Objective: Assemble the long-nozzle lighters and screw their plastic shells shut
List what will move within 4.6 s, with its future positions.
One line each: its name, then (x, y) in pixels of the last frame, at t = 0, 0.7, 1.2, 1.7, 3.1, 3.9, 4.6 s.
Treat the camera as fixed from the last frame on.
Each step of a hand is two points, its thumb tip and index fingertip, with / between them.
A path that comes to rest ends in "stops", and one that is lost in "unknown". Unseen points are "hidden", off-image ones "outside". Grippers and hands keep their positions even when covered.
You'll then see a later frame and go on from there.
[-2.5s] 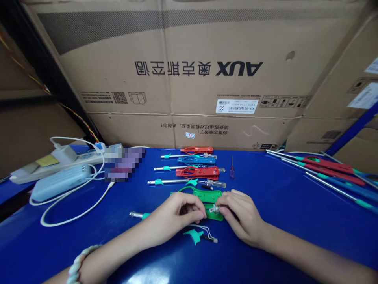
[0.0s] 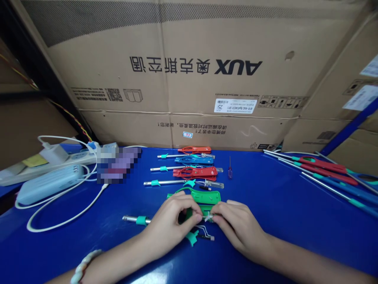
metal nozzle tube with wired igniter: (143, 221) (143, 221) (143, 222) (167, 232) (175, 208) (165, 216) (165, 213)
clear gas tank: (210, 218) (209, 221) (209, 221) (214, 220) (214, 199) (203, 213) (202, 213)
left hand: (203, 216)/(202, 223) (200, 218)/(201, 229) (202, 218)/(201, 229) (174, 222)/(175, 223) (165, 209)/(178, 215) (165, 214)/(175, 219) (165, 212)/(173, 215)
right hand: (215, 216)/(211, 221) (212, 221)/(210, 227) (212, 220)/(210, 225) (210, 227)/(210, 221) (209, 202)/(209, 201) (209, 215)/(200, 210) (209, 216)/(203, 215)

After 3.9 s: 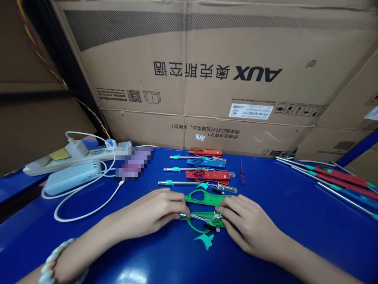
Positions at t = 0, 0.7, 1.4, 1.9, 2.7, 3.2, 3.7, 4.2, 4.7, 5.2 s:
metal nozzle tube with wired igniter: (182, 215) (182, 213) (183, 215) (190, 212) (143, 204) (146, 205) (149, 205) (152, 206) (151, 207) (148, 206)
left hand: (183, 213)/(192, 220) (182, 212)/(190, 216) (181, 212)/(188, 217) (183, 211)/(188, 217) (186, 215)/(193, 213) (190, 218)/(200, 213) (191, 218)/(201, 215) (191, 219)/(199, 217) (191, 220)/(197, 217) (190, 215)/(197, 217)
right hand: (226, 219)/(216, 213) (225, 219)/(218, 218) (225, 218)/(220, 219) (226, 218)/(220, 220) (228, 220)/(211, 217) (225, 220)/(211, 216) (223, 221)/(210, 216) (223, 221)/(210, 216) (224, 220)/(211, 217) (226, 217)/(216, 213)

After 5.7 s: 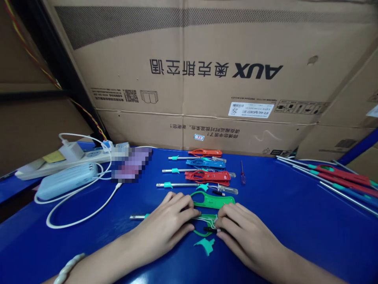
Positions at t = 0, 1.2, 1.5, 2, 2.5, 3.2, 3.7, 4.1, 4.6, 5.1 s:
metal nozzle tube with wired igniter: (144, 217) (143, 220) (144, 220) (144, 220) (140, 223) (148, 225) stops
green shell half (base): (207, 222) (207, 221) (208, 221) (209, 222) (208, 223) (213, 226) stops
teal plastic trigger: (206, 245) (206, 245) (206, 245) (206, 245) (206, 245) (208, 242) (202, 225) (202, 224) (205, 225) (206, 225)
left hand: (193, 224)/(203, 219) (194, 224)/(200, 223) (193, 223)/(199, 223) (195, 224)/(200, 224) (194, 225)/(200, 224) (206, 241)/(207, 241) (202, 224)/(201, 225) (202, 222)/(201, 223) (205, 220)/(204, 225) (205, 222)/(207, 225)
right hand: (220, 230)/(216, 232) (218, 220)/(217, 226) (218, 223)/(219, 228) (221, 222)/(218, 227) (222, 223)/(219, 228) (222, 223)/(220, 227) (223, 224)/(221, 228) (222, 223)/(220, 226) stops

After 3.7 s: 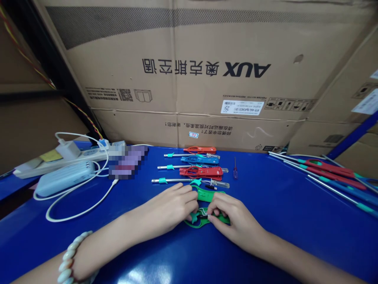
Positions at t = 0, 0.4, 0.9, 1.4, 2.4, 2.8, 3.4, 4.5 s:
left hand: (193, 215)/(192, 216) (194, 213)/(193, 214) (196, 212)/(195, 215) (196, 213)/(198, 215) (194, 206)/(200, 211) (194, 206)/(201, 211) (195, 206)/(199, 212) (200, 212)/(198, 212)

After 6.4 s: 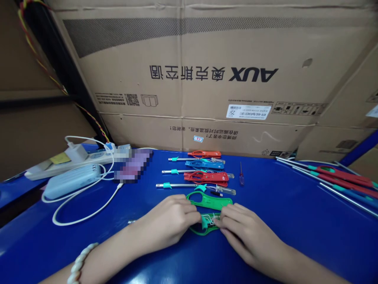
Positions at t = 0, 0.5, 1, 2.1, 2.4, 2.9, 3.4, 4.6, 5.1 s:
metal nozzle tube with wired igniter: (132, 222) (133, 221) (134, 220) (146, 210) (182, 213) (182, 213) (182, 213) (189, 210) (190, 211)
clear gas tank: hidden (216, 217) (218, 218) hidden hidden hidden hidden (229, 218) (229, 218)
green shell half (base): (209, 223) (208, 223) (210, 222) (210, 221) (210, 221) (211, 222) (209, 221) (217, 222) (217, 222)
left hand: (199, 219)/(201, 226) (195, 213)/(198, 221) (198, 214)/(195, 221) (200, 211)/(195, 219) (189, 196)/(193, 201) (159, 171)/(162, 160) (189, 199)/(196, 205) (190, 208)/(191, 214) (192, 208)/(190, 214)
right hand: (224, 226)/(216, 232) (221, 230)/(218, 238) (221, 229)/(220, 240) (219, 229)/(210, 223) (219, 226)/(209, 220) (219, 227)/(210, 220) (219, 226)/(208, 220) (229, 204)/(222, 198) (231, 200)/(226, 200)

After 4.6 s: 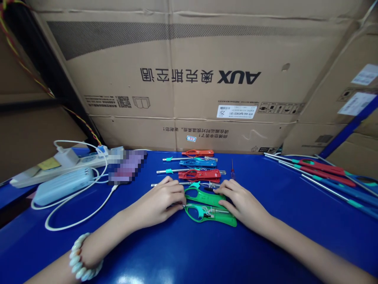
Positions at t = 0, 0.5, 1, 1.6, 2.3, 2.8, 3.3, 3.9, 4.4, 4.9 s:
metal nozzle tube with wired igniter: (183, 206) (184, 207) (180, 208) (180, 208) hidden hidden (140, 202) (138, 206) (136, 210) (141, 200)
green shell half (base): (209, 215) (209, 215) (209, 215) (209, 215) (207, 218) (208, 219) (207, 219) (207, 223) (204, 219) (203, 213)
green shell half (cover): (204, 197) (205, 198) (205, 195) (209, 198) (208, 211) (208, 213) (207, 213) (207, 217) (204, 212) (203, 206)
teal plastic trigger: (201, 211) (201, 211) (201, 211) (201, 211) (201, 211) (201, 211) (201, 211) (201, 220) (199, 217) hidden
left hand: (184, 205)/(186, 210) (186, 204)/(185, 210) (187, 197)/(192, 195) (186, 198)/(190, 202) (185, 206)/(192, 204) (187, 207)/(189, 209) (187, 208)/(189, 209) (188, 216)/(192, 216) (188, 217)/(187, 218) (189, 211)/(189, 209)
right hand: (221, 199)/(214, 194) (222, 195)/(218, 195) (223, 192)/(217, 193) (217, 204)/(216, 197) (219, 218)/(216, 211) (218, 221)/(216, 214) (218, 223)/(216, 215) (215, 231)/(217, 215) (213, 221)/(218, 220) (216, 213)/(220, 216)

